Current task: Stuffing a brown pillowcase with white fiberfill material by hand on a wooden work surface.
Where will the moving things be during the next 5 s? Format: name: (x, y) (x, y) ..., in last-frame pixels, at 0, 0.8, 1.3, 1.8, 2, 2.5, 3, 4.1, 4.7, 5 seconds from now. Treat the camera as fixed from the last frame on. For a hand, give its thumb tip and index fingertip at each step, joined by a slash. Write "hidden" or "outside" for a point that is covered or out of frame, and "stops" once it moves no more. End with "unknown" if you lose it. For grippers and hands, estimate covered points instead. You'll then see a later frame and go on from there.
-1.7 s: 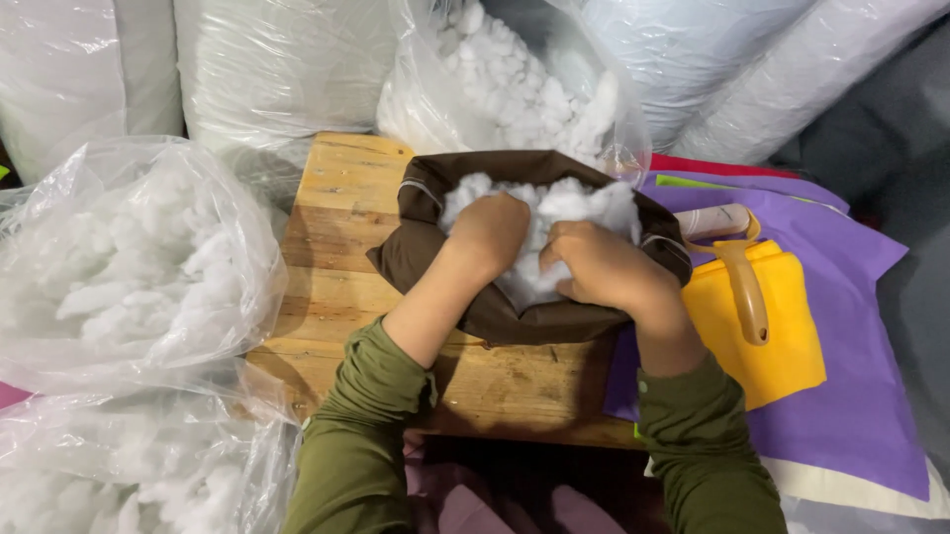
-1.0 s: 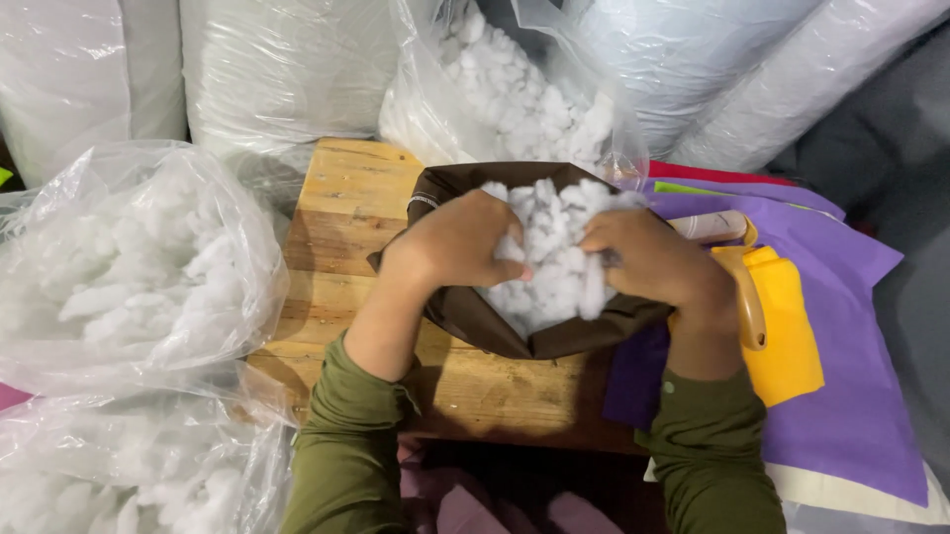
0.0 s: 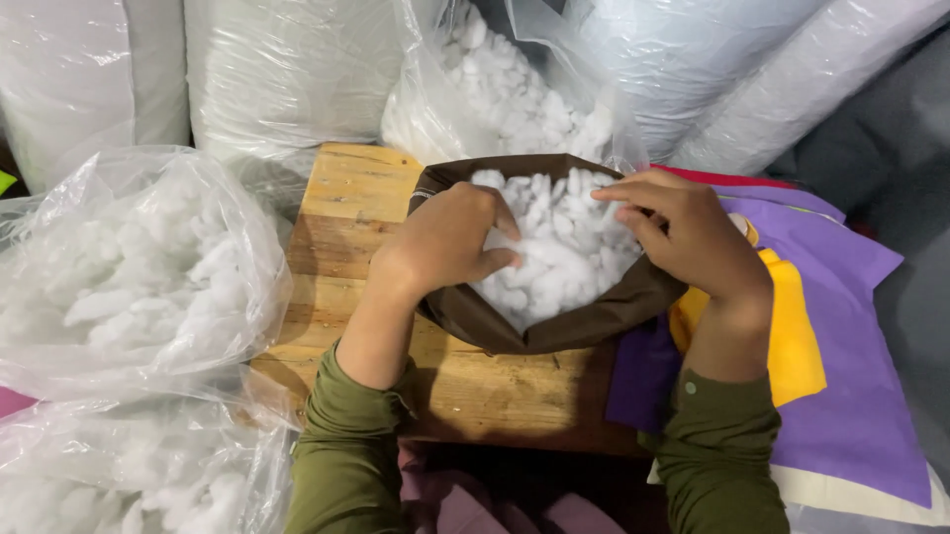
brown pillowcase: (543, 252) (542, 247) (539, 247) (592, 216) (598, 218) (575, 241) (562, 245) (549, 271) stops
clump of white fiberfill: hidden hidden hidden hidden hidden hidden hidden (117, 498) (585, 243) (605, 235)
left hand: (509, 260)/(508, 237) (394, 235)/(405, 218) (415, 191)/(440, 186) (369, 161)/(396, 121) (394, 161)/(391, 112) (440, 230)/(429, 185) (394, 256)/(383, 221) outside/(73, 444) (604, 328)/(631, 135) (582, 244)/(625, 204)
right hand: (623, 215)/(600, 197) (681, 252)/(662, 253) (662, 250)/(642, 256) (830, 204)/(787, 186) (812, 189)/(826, 159) (743, 218)/(736, 196) (652, 303)/(631, 253) (111, 527)/(79, 525) (557, 244)/(573, 199) (627, 242)/(627, 215)

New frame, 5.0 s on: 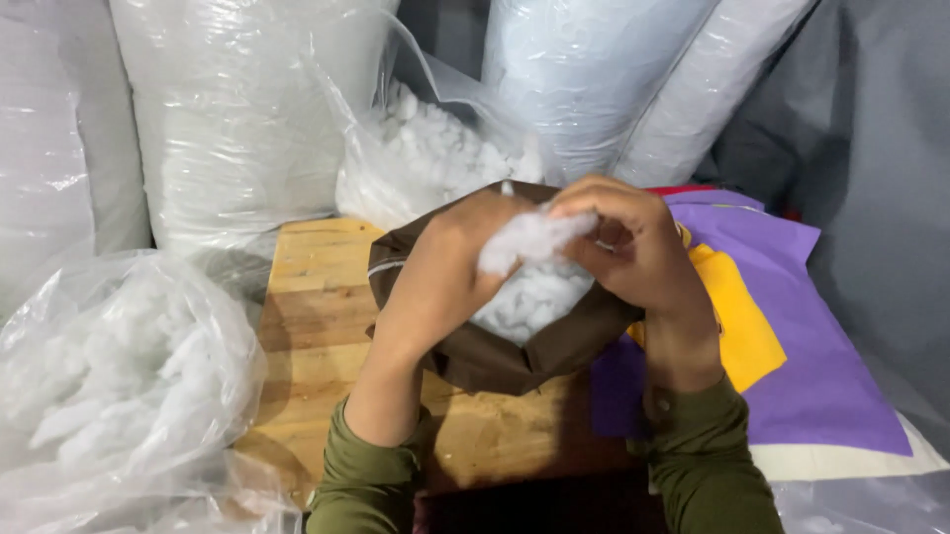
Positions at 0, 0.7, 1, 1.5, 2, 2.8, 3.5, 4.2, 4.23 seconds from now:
clump of white fiberfill: (534, 240) (525, 237) (504, 226) (393, 189) (485, 196) (473, 192) (513, 207) (449, 188) (450, 189)
left hand: (518, 252)/(543, 212) (505, 264)/(514, 208) (460, 252)/(503, 199) (397, 195)/(416, 148) (492, 193)/(487, 206) (482, 201)/(489, 132) (508, 199)/(537, 157) (446, 176)/(470, 134) (450, 178)/(472, 135)
right hand: (552, 243)/(549, 222) (586, 222)/(587, 170) (586, 209)/(573, 224) (573, 232)/(577, 238) (547, 239)/(541, 242) (562, 261)/(549, 241) (529, 244)/(533, 206) (525, 251)/(510, 223) (529, 243)/(516, 222)

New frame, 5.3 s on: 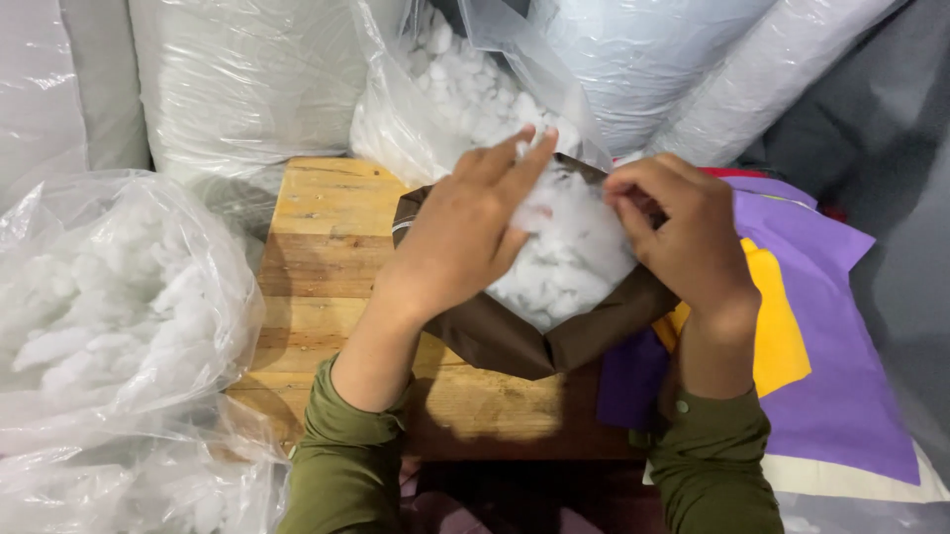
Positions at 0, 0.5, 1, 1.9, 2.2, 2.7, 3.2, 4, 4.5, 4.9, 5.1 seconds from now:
brown pillowcase: (540, 270) (539, 265) (539, 272) (526, 267) (526, 259) (525, 265) (525, 253) stops
left hand: (523, 228)/(550, 135) (560, 249)/(552, 235) (536, 268)/(538, 279) (515, 229)/(496, 216) (454, 220)/(450, 216) (529, 262)/(532, 238) (500, 238)/(485, 222) outside outside/(124, 507) outside/(124, 506) outside/(126, 497)
right hand: (619, 194)/(609, 193) (563, 254)/(549, 242) (564, 271)/(563, 266) (586, 252)/(569, 241) (612, 260)/(602, 245) (582, 241)/(562, 222) (596, 228)/(589, 207) outside outside (247, 523)/(207, 533) outside

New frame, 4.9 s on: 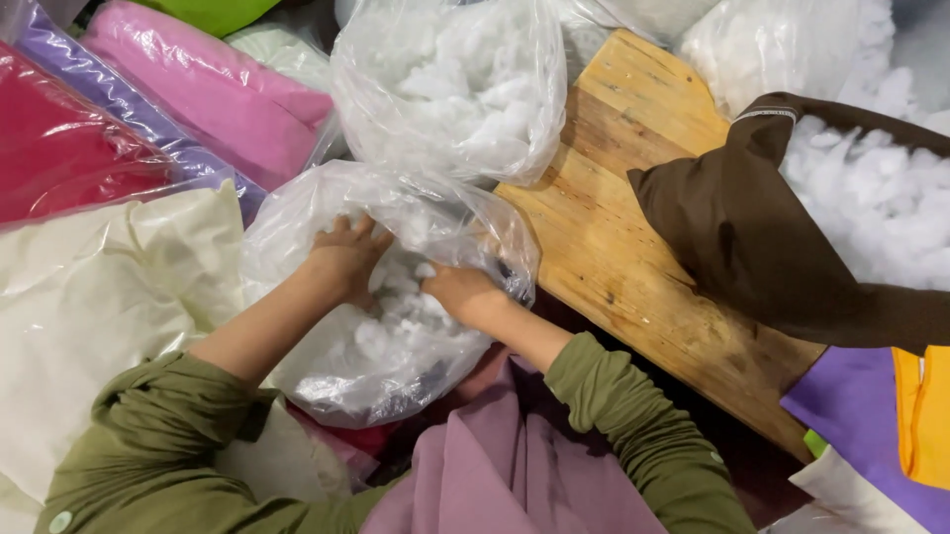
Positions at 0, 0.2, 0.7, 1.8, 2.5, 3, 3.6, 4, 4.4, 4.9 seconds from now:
clump of white fiberfill: (413, 282) (427, 284) (492, 233) outside outside outside outside outside outside outside
left hand: (364, 313)/(390, 236) (403, 318)/(421, 228) (466, 269)/(507, 153) outside outside outside outside outside outside outside
right hand: (451, 302)/(424, 290) (440, 293)/(436, 283) (469, 252)/(475, 225) outside outside/(949, 200) (877, 225)/(887, 206) (940, 229)/outside outside outside outside

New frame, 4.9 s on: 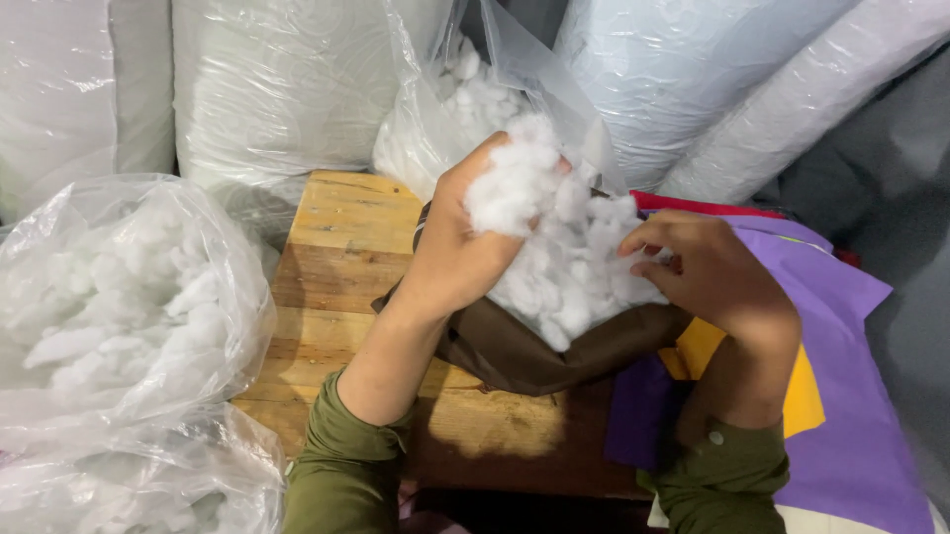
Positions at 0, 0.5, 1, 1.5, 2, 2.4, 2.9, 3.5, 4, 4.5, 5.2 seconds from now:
clump of white fiberfill: (522, 181) (535, 167) (469, 130) (496, 142) (598, 222) (571, 226) (535, 209) (526, 239) (553, 185) (564, 245) hidden
left hand: (532, 208)/(563, 169) (543, 196)/(540, 114) (483, 160)/(473, 104) (511, 177)/(507, 111) (559, 266)/(621, 185) (509, 244)/(549, 233) (516, 204)/(570, 197) (527, 222)/(563, 208) (522, 217)/(530, 126) (516, 269)/(531, 241) (568, 287)/(569, 272)
right hand: (636, 267)/(623, 261) (616, 259)/(604, 234) (551, 261)/(532, 265) (526, 301)/(510, 308) (613, 262)/(647, 201) (634, 253)/(626, 262) (552, 248)/(559, 197) (626, 235)/(601, 218) (647, 219)/(635, 220) (633, 260)/(624, 255) (628, 298)/(610, 281)

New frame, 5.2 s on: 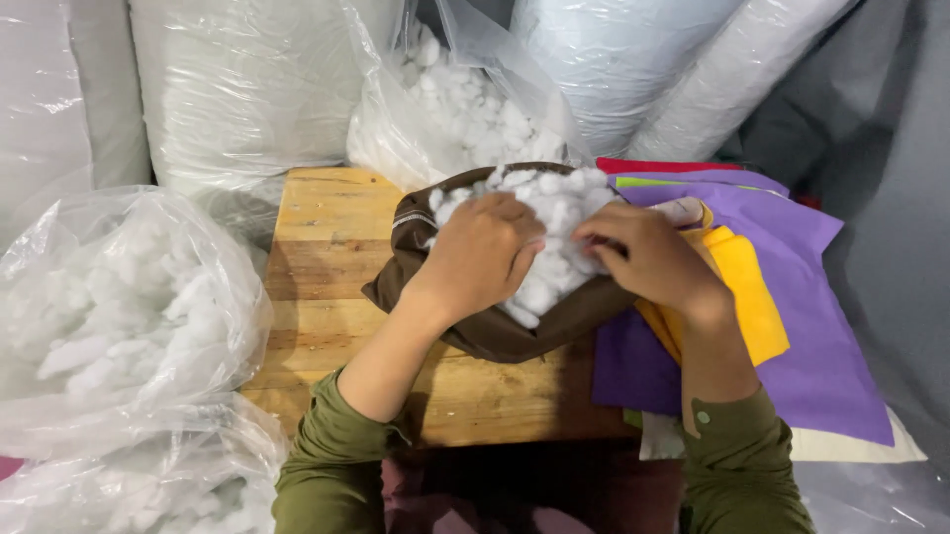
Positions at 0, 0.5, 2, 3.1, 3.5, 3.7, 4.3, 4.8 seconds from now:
brown pillowcase: (517, 264) (529, 269) (550, 272) (534, 261) (533, 268) (531, 258) (529, 283) (531, 264)
left hand: (537, 248)/(538, 235) (390, 253)/(400, 242) (394, 216)/(396, 172) (511, 265)/(506, 254) (492, 252)/(493, 210) (482, 319)/(480, 297) (516, 276)/(521, 253) (460, 255)/(448, 265)
right hand: (594, 253)/(576, 240) (660, 221)/(648, 224) (712, 200)/(708, 182) (550, 329)/(526, 287) (556, 332)/(537, 303) (532, 254)/(524, 229) (586, 319)/(559, 316) (659, 237)/(626, 242)

